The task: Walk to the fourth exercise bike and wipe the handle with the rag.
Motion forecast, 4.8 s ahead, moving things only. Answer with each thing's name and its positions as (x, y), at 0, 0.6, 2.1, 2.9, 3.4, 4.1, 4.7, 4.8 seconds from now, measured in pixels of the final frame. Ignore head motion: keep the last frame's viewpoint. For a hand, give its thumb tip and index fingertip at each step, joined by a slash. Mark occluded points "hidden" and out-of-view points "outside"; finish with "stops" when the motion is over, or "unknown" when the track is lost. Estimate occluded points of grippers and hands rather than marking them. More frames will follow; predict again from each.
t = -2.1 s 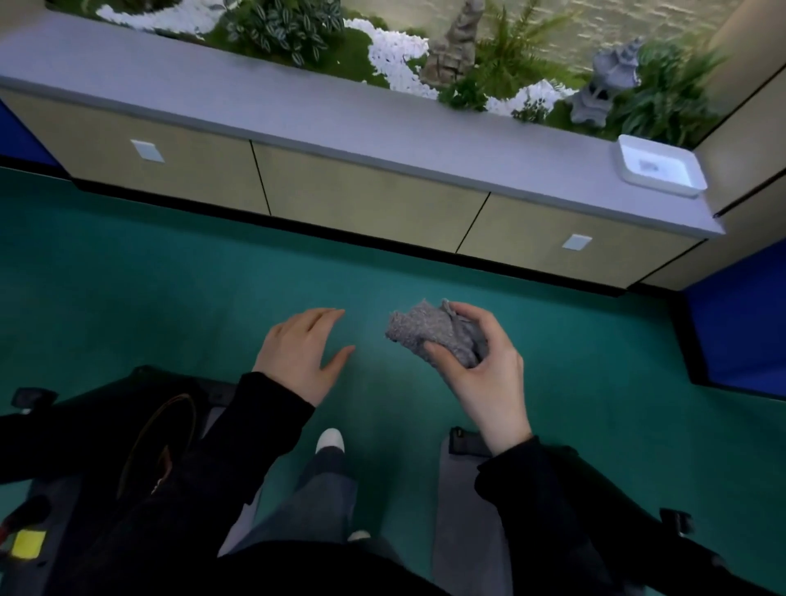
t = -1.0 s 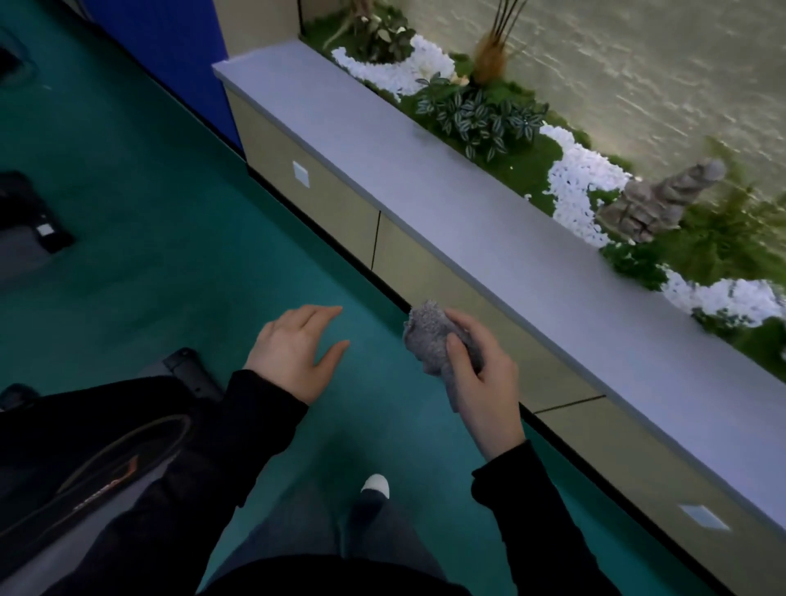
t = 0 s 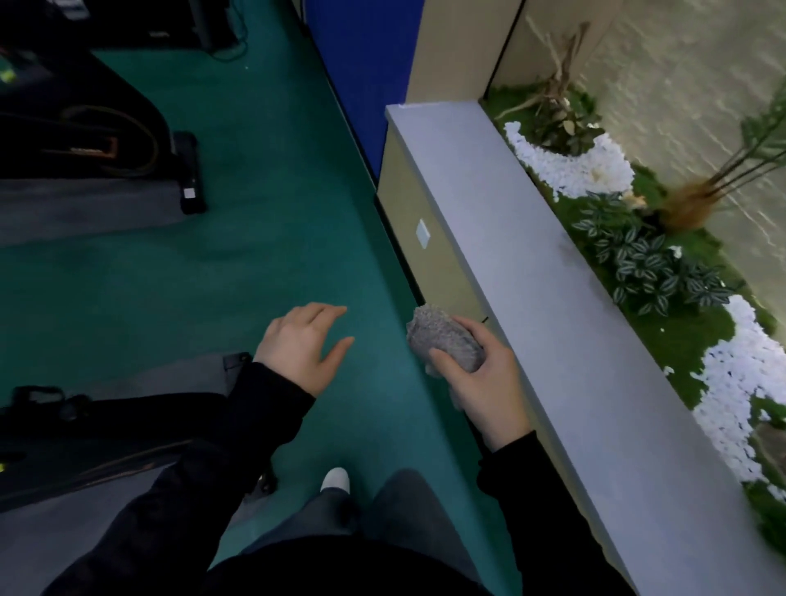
gray rag: (442, 339) (395, 178) outside outside outside outside outside outside
left hand: (348, 337)/(337, 312) (327, 213)/(308, 205) (128, 84)/(100, 94) (5, 49)/outside outside outside outside outside
right hand: (429, 349)/(442, 319) (394, 189)/(390, 167) (141, 15)/outside outside outside outside outside outside

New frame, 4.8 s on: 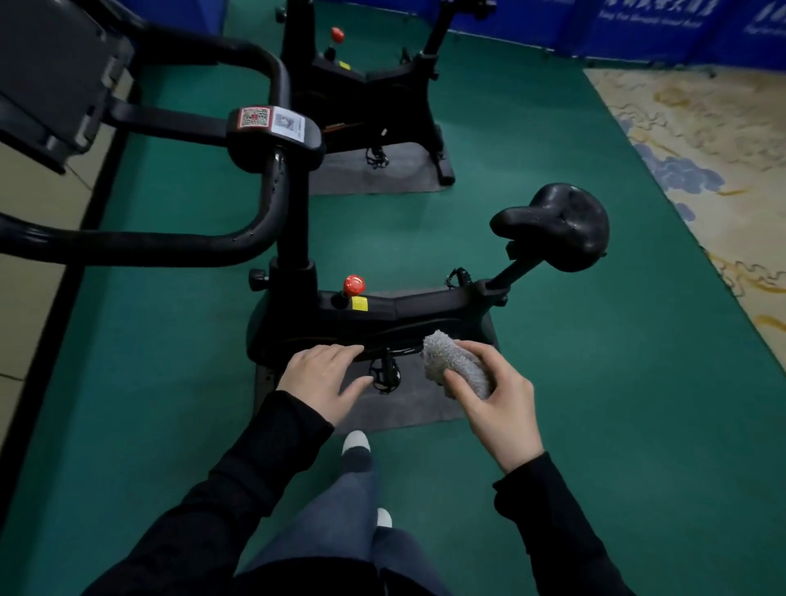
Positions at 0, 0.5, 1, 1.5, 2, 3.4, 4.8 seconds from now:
gray rag: (454, 361) (423, 270) (369, 192) (200, 154) outside outside (12, 210)
left hand: (372, 370)/(362, 336) (352, 311)/(340, 288) (278, 296)/(252, 288) (157, 306)/(114, 309) outside outside outside
right hand: (448, 375)/(451, 349) (418, 284)/(418, 259) (369, 207)/(363, 179) (210, 169)/(179, 141) outside outside outside

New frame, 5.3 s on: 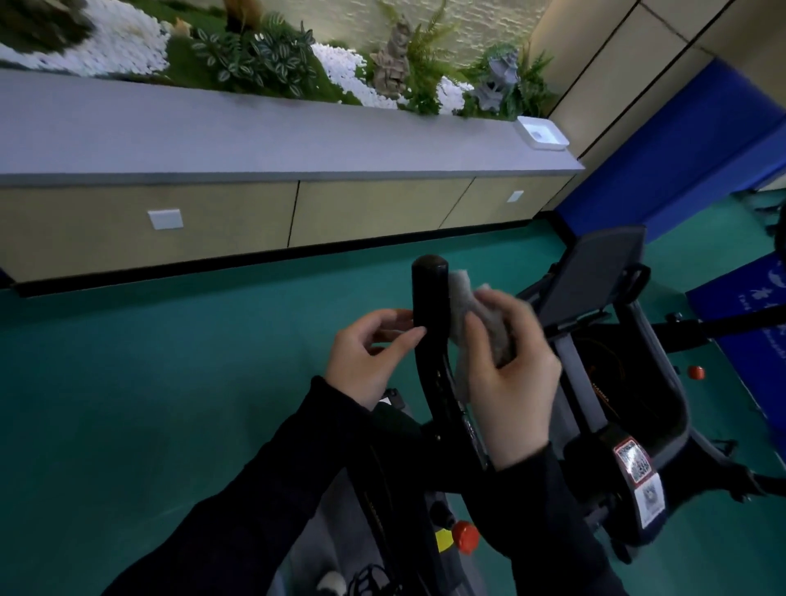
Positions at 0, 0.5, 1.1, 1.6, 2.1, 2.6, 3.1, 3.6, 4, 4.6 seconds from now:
gray rag: (475, 320) (408, 280) (406, 312) (405, 287) (447, 350) (459, 350) (472, 383) (456, 401) (480, 422) (474, 409)
left hand: (423, 328)/(422, 316) (425, 344)/(425, 340) (423, 355)/(419, 346) (421, 347)/(418, 342) (417, 345)/(422, 346) (410, 300)/(411, 258) (464, 316)/(445, 310) (461, 315)/(445, 315) stops
right hand: (470, 314)/(480, 295) (404, 293)/(391, 284) (404, 329)/(399, 336) (408, 285)/(402, 282) (442, 342)/(444, 334) (464, 338)/(463, 329) (470, 367)/(468, 364) (453, 407)/(451, 400) (479, 408)/(475, 398) (459, 383)/(451, 385)

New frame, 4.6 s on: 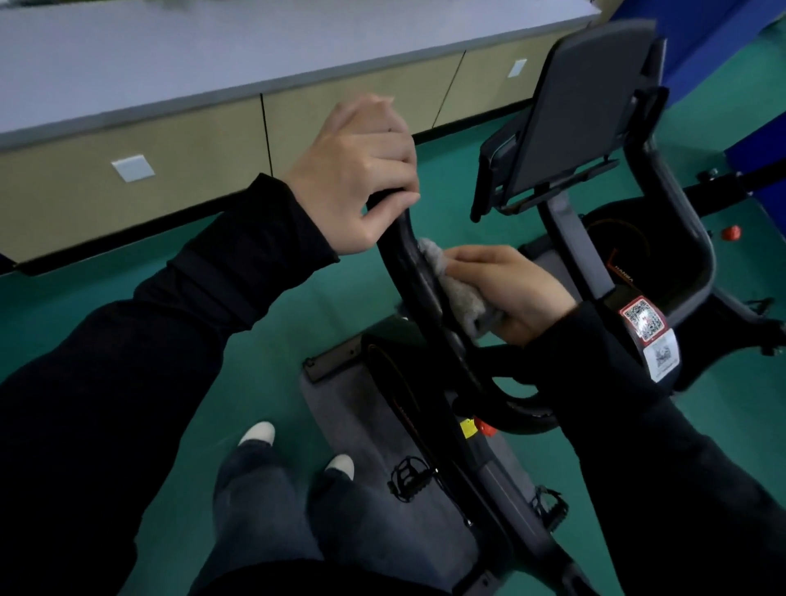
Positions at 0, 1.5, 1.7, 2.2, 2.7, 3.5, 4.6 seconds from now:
gray rag: (457, 295) (428, 314) (425, 324) (417, 283) (356, 356) (358, 300) (413, 382)
right hand: (439, 270)/(427, 272) (436, 321)/(450, 318) (432, 324)/(445, 324) (419, 286)/(433, 281) (374, 351)/(382, 348) (380, 288)/(399, 289) (443, 372)/(453, 393)

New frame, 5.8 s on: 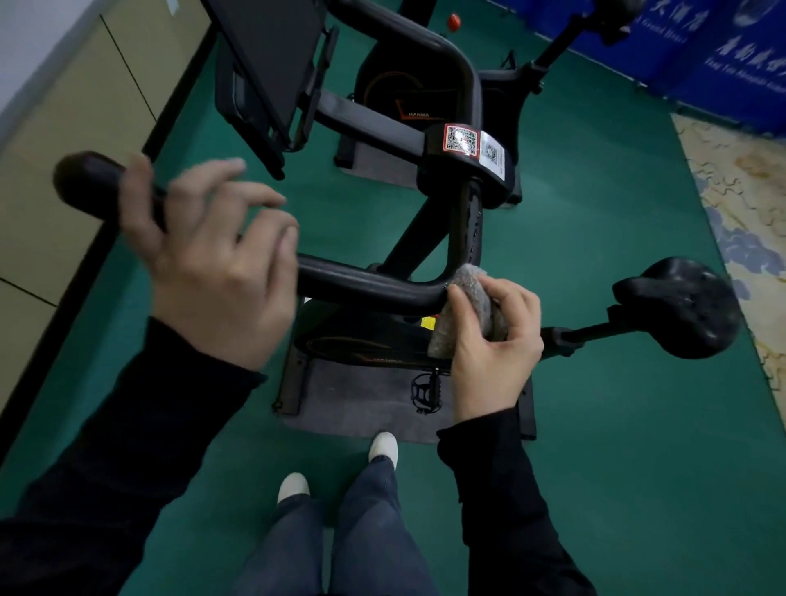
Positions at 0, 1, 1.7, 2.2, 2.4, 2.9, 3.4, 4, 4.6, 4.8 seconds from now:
gray rag: (469, 307) (445, 253) (445, 243) (477, 242) (491, 265) (480, 272) (448, 308) (475, 295) (488, 230) (492, 203)
left hand: (282, 219)/(277, 225) (366, 254)/(353, 264) (362, 253)/(354, 260) (363, 254)/(354, 263) (362, 255)/(355, 262) (359, 256)/(353, 262) (359, 256)/(353, 262) (397, 246)/(377, 251) (469, 264)/(438, 258) (470, 263)/(438, 258)
right hand: (455, 288)/(469, 279) (432, 262)/(425, 256) (438, 259)/(422, 260) (470, 241)/(468, 233) (487, 257)/(492, 247) (487, 260)/(488, 255) (450, 282)/(454, 265) (479, 277)/(486, 270) (473, 227)/(475, 223) (472, 197)/(474, 189)

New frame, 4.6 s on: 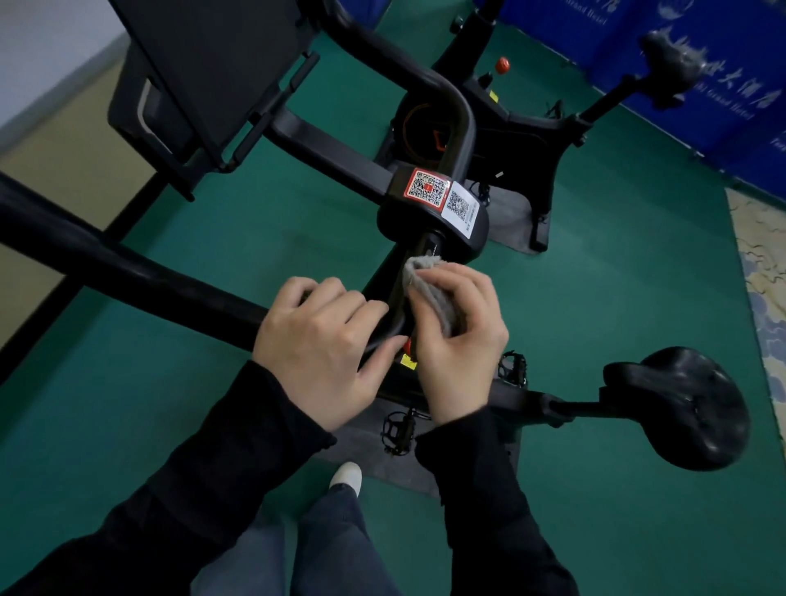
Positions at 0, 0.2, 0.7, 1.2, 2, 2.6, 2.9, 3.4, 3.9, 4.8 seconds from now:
gray rag: (431, 291) (441, 262) (429, 242) (454, 268) (434, 296) (430, 312) (426, 254) (388, 248) (407, 243) (458, 325)
left hand: (398, 326)/(370, 311) (399, 325)/(371, 311) (399, 325)/(373, 310) (399, 326)/(372, 308) (398, 327)/(373, 310) (401, 328)/(375, 310) (403, 328)/(380, 312) (409, 325)/(382, 311) (410, 328)/(385, 312) (427, 407)/(395, 374)
right hand: (416, 285)/(419, 280) (421, 252)/(424, 244) (412, 246)/(407, 239) (449, 259)/(454, 247) (432, 288)/(437, 288) (434, 290)/(436, 285) (415, 260)/(415, 252) (391, 261)/(378, 266) (403, 243)/(405, 236) (444, 319)/(438, 310)

